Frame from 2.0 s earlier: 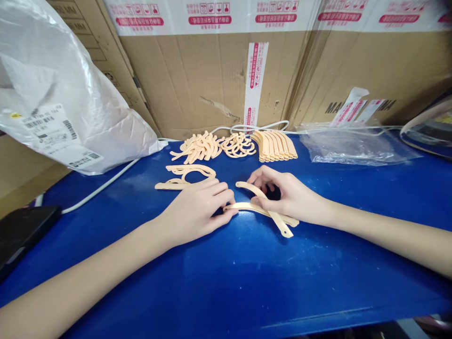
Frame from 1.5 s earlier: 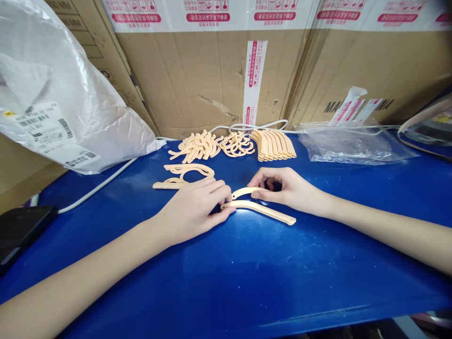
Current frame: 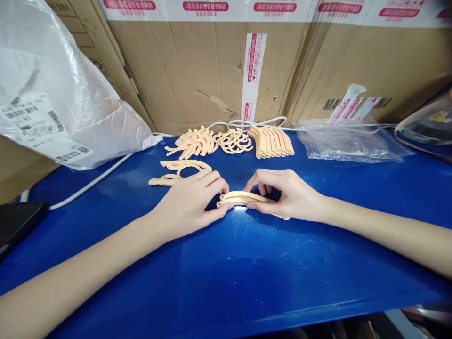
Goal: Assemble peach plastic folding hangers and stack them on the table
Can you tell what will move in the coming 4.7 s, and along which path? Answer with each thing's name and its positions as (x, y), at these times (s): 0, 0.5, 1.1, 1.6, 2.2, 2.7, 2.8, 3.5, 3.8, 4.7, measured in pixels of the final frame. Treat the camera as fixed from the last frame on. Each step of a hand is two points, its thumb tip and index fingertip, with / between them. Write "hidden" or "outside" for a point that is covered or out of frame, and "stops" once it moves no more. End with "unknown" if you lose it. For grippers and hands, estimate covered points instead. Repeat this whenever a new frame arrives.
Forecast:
peach hanger hook: hidden hidden hidden hidden hidden hidden (227, 139) (227, 162) (229, 173) (223, 178)
left hand: (231, 202)/(225, 198) (230, 206)/(220, 203) (231, 209)/(213, 211) (230, 211)/(212, 213) (229, 212)/(211, 211) (228, 213)/(210, 212) (229, 212)/(210, 212) (232, 210)/(209, 198) (175, 144)/(173, 145) (171, 152)/(170, 152)
right hand: (250, 208)/(248, 197) (250, 208)/(247, 198) (249, 171)/(248, 164) (235, 153)/(240, 148) (228, 140)/(230, 138) (227, 141)/(227, 142) (228, 141)/(228, 141) (235, 177)/(238, 175) (237, 187)/(240, 186) (234, 194)/(234, 190)

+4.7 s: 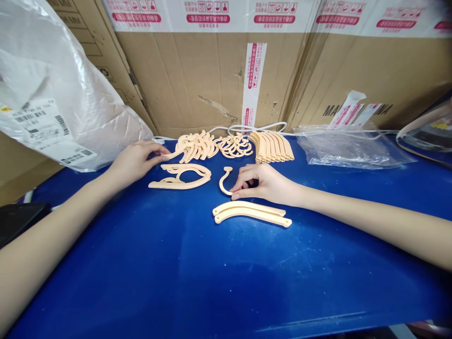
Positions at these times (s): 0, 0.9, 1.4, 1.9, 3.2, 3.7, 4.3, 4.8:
short curved peach hanger pieces: (174, 153) (227, 185) (232, 180) (236, 180) (233, 180) (234, 177) (260, 176) (263, 178)
left hand: (171, 156)/(170, 156) (216, 185)/(218, 190) (218, 177)/(217, 182) (221, 186)/(218, 192) (220, 181)/(217, 188) (222, 184)/(219, 188) (219, 190)/(219, 184) (214, 198)/(226, 194)
right hand: (232, 200)/(232, 196) (239, 170)/(236, 183) (237, 173)/(240, 180) (233, 179)/(253, 184) (236, 175)/(238, 176) (238, 172)/(237, 169) (271, 172)/(270, 173) (270, 176)/(268, 173)

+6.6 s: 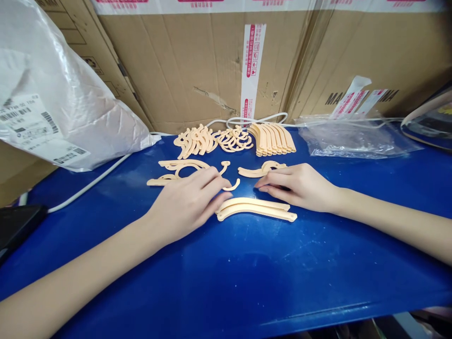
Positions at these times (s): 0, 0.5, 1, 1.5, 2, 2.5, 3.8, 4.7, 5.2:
long peach hanger arm: (257, 209) (257, 209) (257, 209) (257, 209) (257, 209) (257, 209) (273, 216) (227, 191) (227, 189)
peach hanger hook: (222, 177) (222, 179) (224, 183) (225, 185) (256, 234) (252, 177) (261, 164) (261, 167) (269, 160)
left hand: (229, 195)/(227, 188) (213, 185)/(228, 183) (220, 188)/(221, 188) (220, 187)/(221, 185) (257, 287)/(265, 272) (228, 199)/(228, 195) (238, 202)/(232, 205) (234, 193)/(222, 211) (230, 190)/(220, 205)
right hand: (265, 191)/(258, 189) (264, 190)/(258, 191) (263, 191)/(258, 190) (266, 187)/(257, 187) (269, 212)/(251, 209) (260, 189)/(270, 192) (261, 180)/(268, 190) (261, 184)/(265, 192) (262, 181)/(265, 186)

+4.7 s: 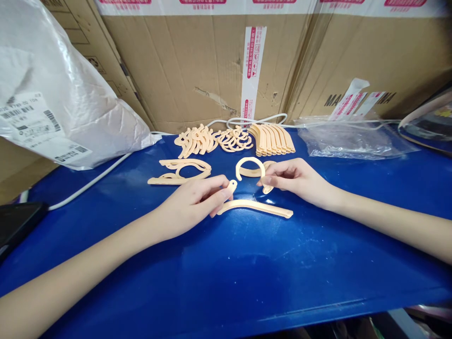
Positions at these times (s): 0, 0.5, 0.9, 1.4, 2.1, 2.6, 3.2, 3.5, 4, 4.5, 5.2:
long peach hanger arm: (227, 189) (227, 188) (223, 196) (232, 194) (230, 187) (236, 185) (239, 190) (240, 192) stops
peach hanger hook: (261, 166) (268, 159) (269, 163) (271, 165) (271, 160) (272, 158) (271, 160) stops
left hand: (234, 190)/(222, 209) (230, 188)/(220, 203) (230, 199)/(218, 208) (233, 202)/(235, 200) (227, 195)/(237, 190) (232, 193)/(239, 184) (230, 194)/(244, 185) (222, 194)/(244, 186) stops
right hand: (261, 182)/(264, 190) (261, 179)/(264, 184) (261, 178)/(257, 184) (260, 187)/(268, 179) (263, 175)/(260, 153) (264, 170)/(260, 152) (263, 174)/(260, 158) (263, 177)/(260, 161) (262, 177)/(263, 163) (262, 175)/(254, 154) (263, 176)/(252, 151)

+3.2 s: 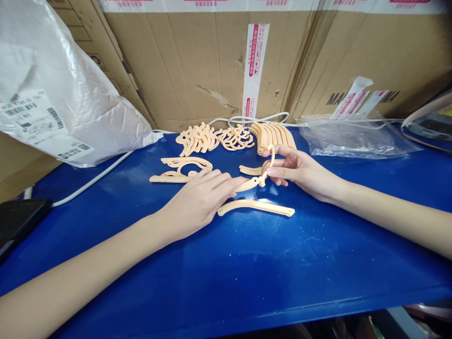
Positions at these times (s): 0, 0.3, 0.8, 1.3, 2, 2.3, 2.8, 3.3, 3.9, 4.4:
long peach hanger arm: (256, 205) (256, 205) (256, 205) (256, 205) (256, 205) (256, 205) (256, 205) (253, 197) (266, 191) (261, 191)
long peach hanger arm: (241, 188) (242, 190) (245, 189) (245, 189) (245, 190) (245, 188) (244, 184) (206, 201) (208, 209) (209, 212)
peach hanger hook: (273, 158) (271, 159) (273, 160) (273, 160) (273, 161) (275, 160) (290, 152) (227, 156) (236, 155) (240, 156)
left hand: (232, 191)/(246, 183) (224, 192)/(246, 184) (225, 192)/(246, 184) (228, 191)/(243, 182) (227, 192)/(244, 182) (225, 189)/(242, 180) (229, 192)/(241, 180) (228, 168)/(238, 183) (233, 177)/(242, 183) (240, 181)/(248, 182)
right hand: (265, 172)/(262, 157) (265, 174)/(262, 159) (264, 174)/(265, 161) (264, 173)/(256, 152) (265, 174)/(254, 149) (264, 178)/(251, 163) (270, 167)/(258, 173) (263, 193)/(258, 197) (258, 197)/(266, 198) (260, 198)/(253, 192)

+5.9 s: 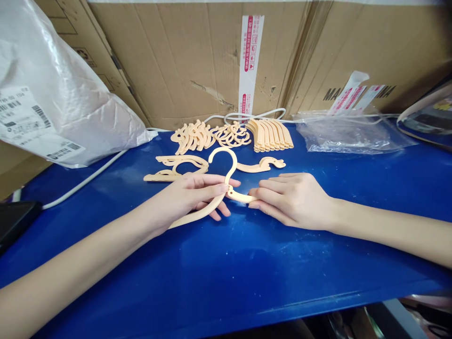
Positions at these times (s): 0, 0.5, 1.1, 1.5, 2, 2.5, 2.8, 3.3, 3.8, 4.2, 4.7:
long peach hanger arm: (249, 199) (253, 197) (252, 197) (251, 198) (250, 198) (249, 199) (250, 200) (250, 199) (249, 198) (258, 191) (253, 184)
long peach hanger arm: (199, 215) (198, 216) (198, 218) (198, 218) (198, 218) (196, 218) (199, 218) (205, 215) (149, 221) (154, 204) (160, 196)
peach hanger hook: (234, 157) (235, 161) (236, 165) (237, 165) (235, 163) (234, 163) (236, 163) (238, 163) (241, 162) (247, 164) (249, 168)
left hand: (232, 187)/(242, 184) (233, 184)/(242, 184) (232, 191)/(242, 192) (231, 192)/(242, 195) (231, 191)/(241, 194) (230, 193)/(240, 198) (231, 192)/(238, 209) (234, 194)/(237, 212) (234, 194)/(226, 211) (232, 200)/(233, 194) (233, 202)/(234, 198)
right hand: (252, 204)/(254, 199) (252, 201)/(254, 195) (253, 203)/(253, 195) (252, 206)/(251, 197) (252, 206)/(248, 199) (251, 207)/(247, 200) (254, 207)/(250, 201) (254, 207)/(253, 202) (252, 205)/(251, 201) (252, 201)/(253, 192) (252, 194)/(253, 175)

